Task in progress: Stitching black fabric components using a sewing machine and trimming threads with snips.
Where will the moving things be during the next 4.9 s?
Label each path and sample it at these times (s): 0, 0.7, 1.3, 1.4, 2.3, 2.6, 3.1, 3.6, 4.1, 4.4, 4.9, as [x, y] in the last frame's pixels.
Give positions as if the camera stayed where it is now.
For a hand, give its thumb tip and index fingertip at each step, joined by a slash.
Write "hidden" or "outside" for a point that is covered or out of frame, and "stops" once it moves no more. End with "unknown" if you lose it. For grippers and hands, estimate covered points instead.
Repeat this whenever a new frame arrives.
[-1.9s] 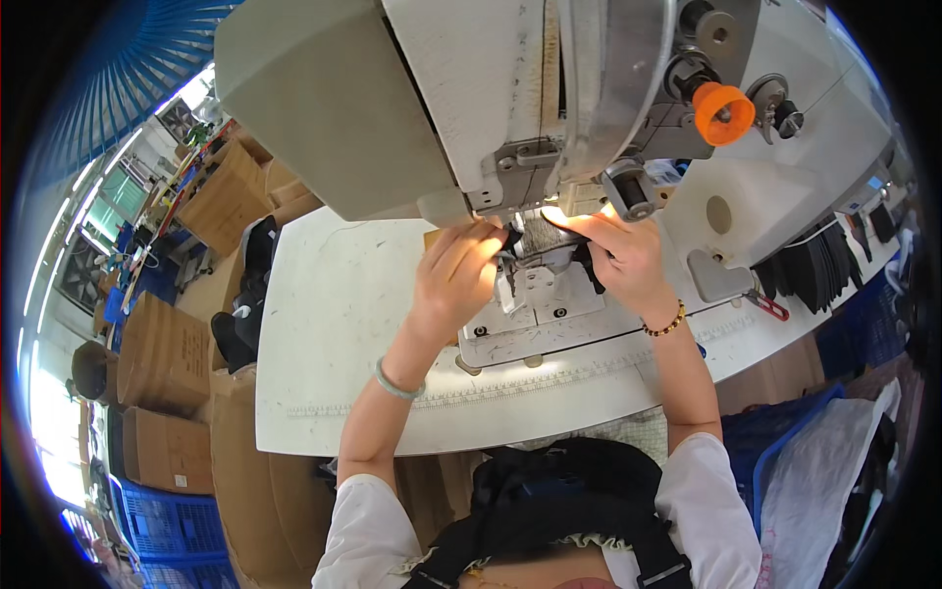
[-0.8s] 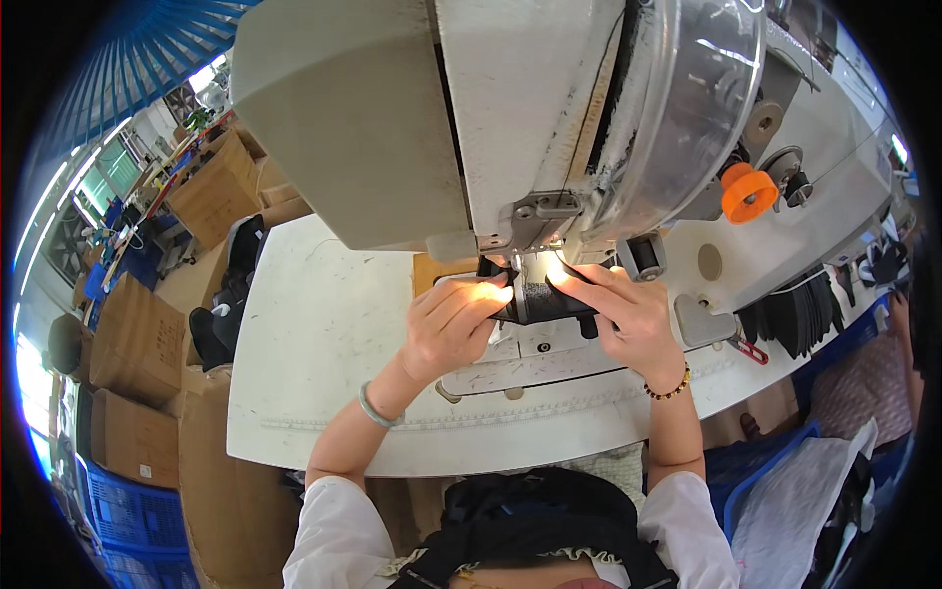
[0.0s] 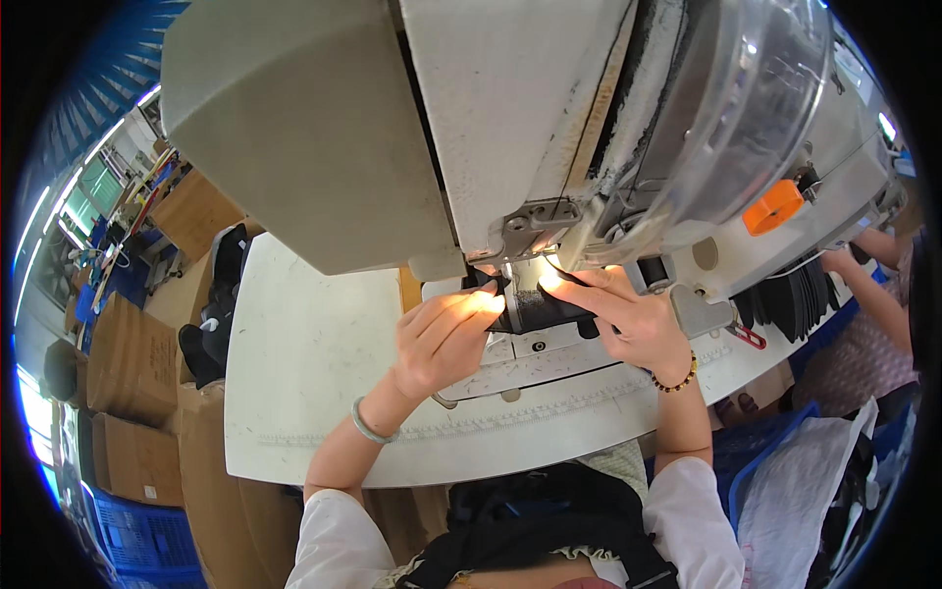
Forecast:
black fabric shoe upper with white label: [539, 303] [537, 306] [533, 304] [532, 303] [533, 297] [532, 287] [533, 276] [530, 266] [527, 265] [526, 265] [512, 262]
left hand: [475, 310]/[489, 309] [479, 309]/[488, 309] [475, 311]/[488, 305] [475, 309]/[488, 304] [473, 302]/[487, 300] [464, 299]/[488, 288] [461, 283]/[470, 280] [463, 278]/[471, 265] [460, 277]/[465, 273] [457, 275]/[464, 271] [461, 258]/[450, 240]
right hand: [596, 304]/[557, 286] [595, 299]/[561, 285] [594, 301]/[565, 287] [594, 301]/[564, 285] [586, 289]/[575, 279] [584, 280]/[577, 270] [580, 271]/[575, 266] [586, 271]/[590, 270] [581, 266]/[577, 262] [580, 267]/[569, 255] [571, 251]/[557, 232]

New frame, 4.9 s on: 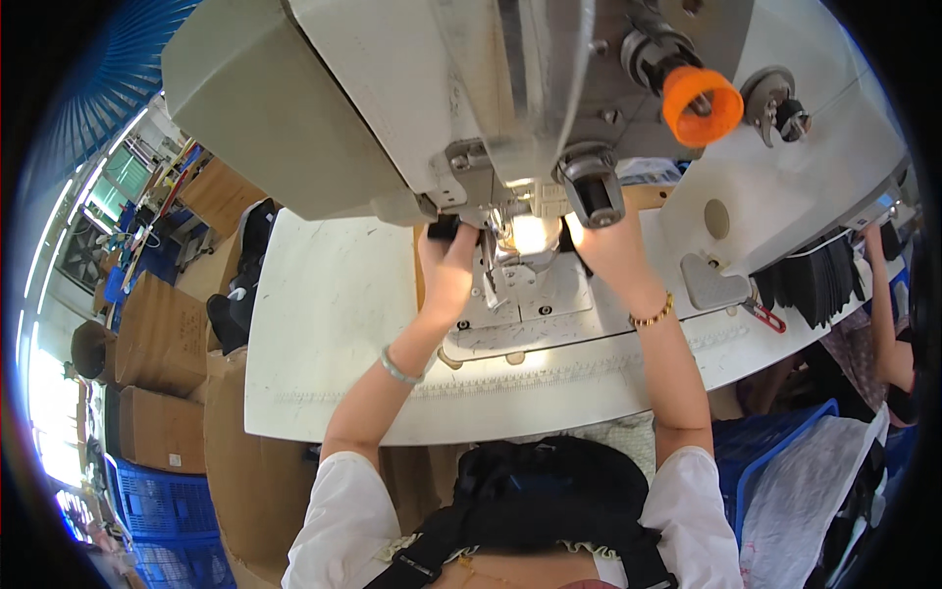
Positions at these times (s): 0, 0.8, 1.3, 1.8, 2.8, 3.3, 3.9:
black fabric shoe upper with white label: [515, 224] [567, 203] [560, 209] [515, 228] [519, 251] [512, 245] [519, 260]
left hand: [468, 221]/[458, 204] [535, 176]/[554, 150] [511, 170]/[518, 148] [458, 231]/[464, 224] [457, 249]/[481, 229] [451, 255]/[472, 232] [460, 261]/[484, 233]
right hand: [573, 213]/[557, 194] [586, 192]/[578, 151] [581, 194]/[571, 178] [571, 224]/[547, 208] [580, 255]/[558, 238] [574, 252]/[549, 229] [576, 267]/[554, 250]

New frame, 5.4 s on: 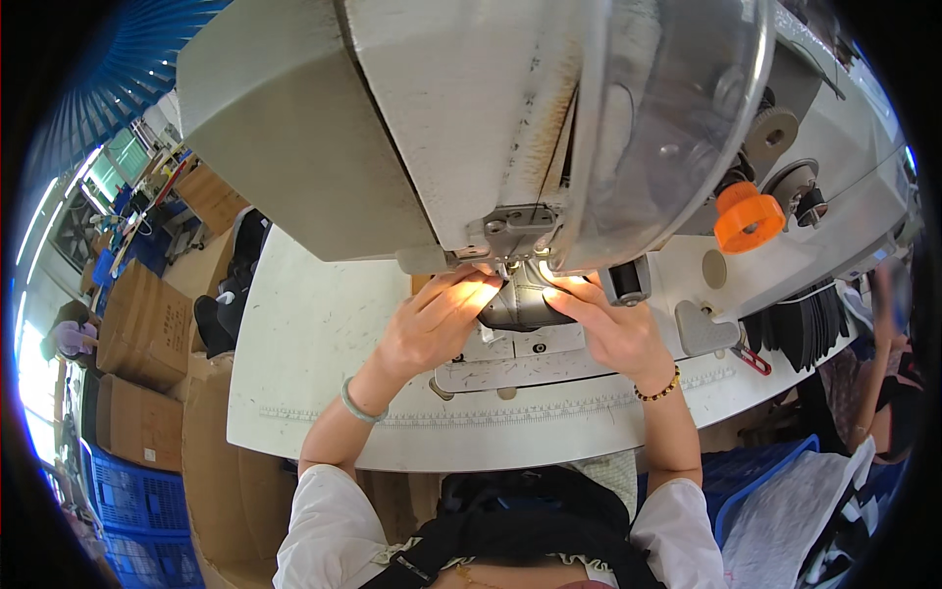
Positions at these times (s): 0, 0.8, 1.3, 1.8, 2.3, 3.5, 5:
black fabric shoe upper with white label: [523, 305] [522, 297] [523, 297] [524, 286] [526, 287] [524, 273] [467, 443]
left hand: [466, 301]/[490, 282] [467, 299]/[488, 277] [474, 304]/[487, 296] [471, 295]/[488, 281] [474, 298]/[491, 292] [472, 278]/[474, 274] [475, 361]/[485, 357]
right hand: [576, 319]/[564, 303] [579, 308]/[570, 298] [578, 303]/[575, 298] [580, 292]/[575, 291] [585, 294]/[579, 293] [583, 278]/[569, 266] [589, 383]/[585, 354]

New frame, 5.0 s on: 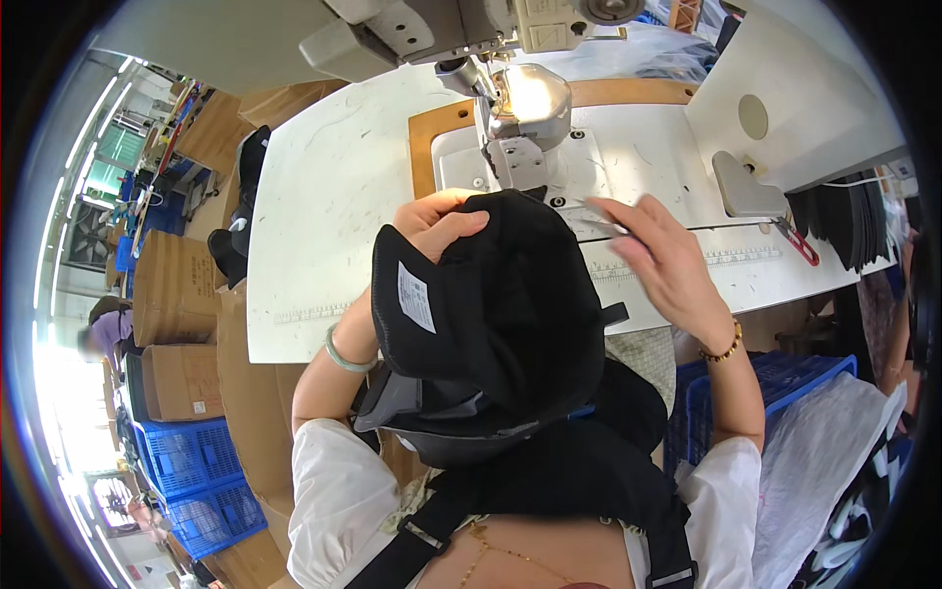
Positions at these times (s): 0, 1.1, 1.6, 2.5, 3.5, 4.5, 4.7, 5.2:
black fabric shoe upper with white label: [489, 321] [483, 327] [486, 331] [504, 331] [231, 187] stops
blue-handled thread snips: [606, 224] [614, 207] [599, 254] [597, 250] hidden hidden hidden hidden
left hand: [479, 216]/[493, 213] [473, 223]/[487, 224] [477, 228]/[497, 222] [486, 229]/[484, 243] [240, 353]/[241, 347] [403, 443]/[408, 449] [406, 443]/[407, 451] [423, 432]/[417, 428]
right hand: [617, 238]/[609, 203] [597, 228]/[599, 181] [605, 270]/[609, 243] [617, 268]/[617, 245] [657, 193]/[664, 144] [665, 87]/[654, 63] [669, 95]/[672, 87] [653, 101]/[652, 99]

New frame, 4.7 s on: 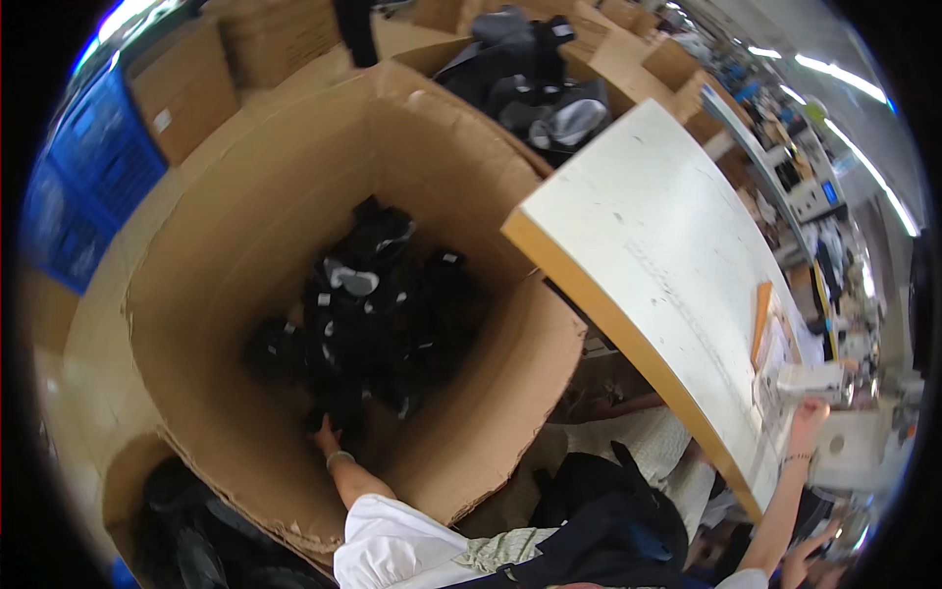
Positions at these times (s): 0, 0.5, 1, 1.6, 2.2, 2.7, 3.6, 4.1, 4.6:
black fabric shoe upper with white label: [339, 409] [356, 400] [268, 341] [837, 313] [795, 466] [786, 476] [796, 479] [778, 476] [785, 445]
left hand: [324, 411]/[311, 417] [358, 421]/[351, 410] [241, 307]/[232, 309] [838, 295]/[840, 296] [824, 482]/[843, 455] [808, 420]/[820, 403] [814, 419]/[818, 406] [802, 417]/[806, 400] [815, 379]/[809, 365]
right hand: [810, 403]/[814, 401] [805, 399]/[806, 398] [787, 400]/[795, 384] [788, 442]/[813, 413] [821, 454]/[825, 435] [812, 455]/[809, 439] [809, 431]/[813, 423] [796, 438]/[810, 419] [825, 450]/[832, 436]

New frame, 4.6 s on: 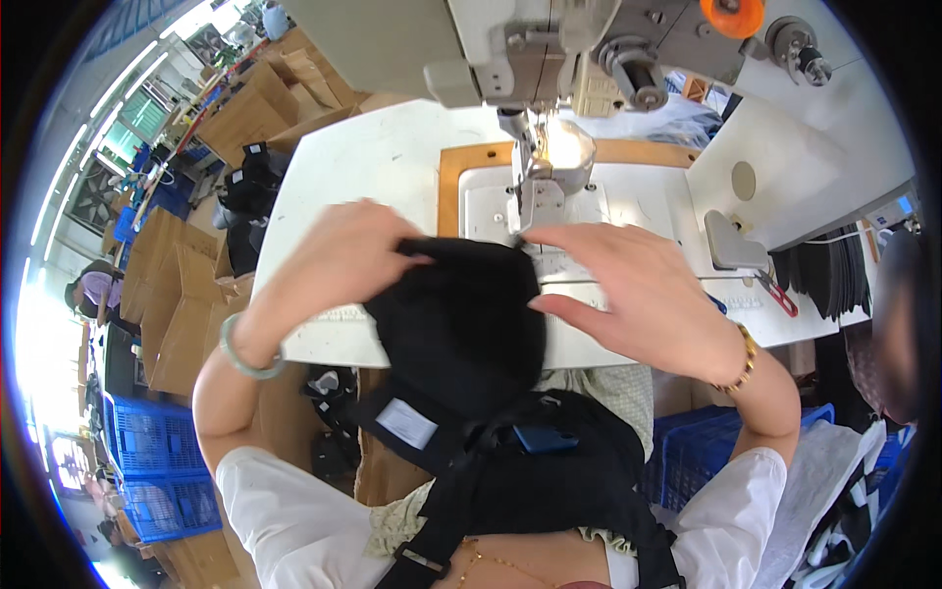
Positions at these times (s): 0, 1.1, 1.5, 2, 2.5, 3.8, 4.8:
black fabric shoe upper with white label: [453, 342] [535, 159] [546, 160] [556, 167] [554, 176] [555, 188] [555, 186]
left hand: [416, 253]/[410, 242] [480, 128]/[481, 123] [477, 154]/[492, 136] [482, 170]/[502, 142] [486, 182]/[505, 146] stops
right hand: [566, 284]/[571, 249] [600, 149]/[583, 128] [605, 162]/[582, 140] [618, 177]/[583, 145] [613, 187]/[581, 155] [621, 198]/[593, 177] [619, 196]/[596, 175]

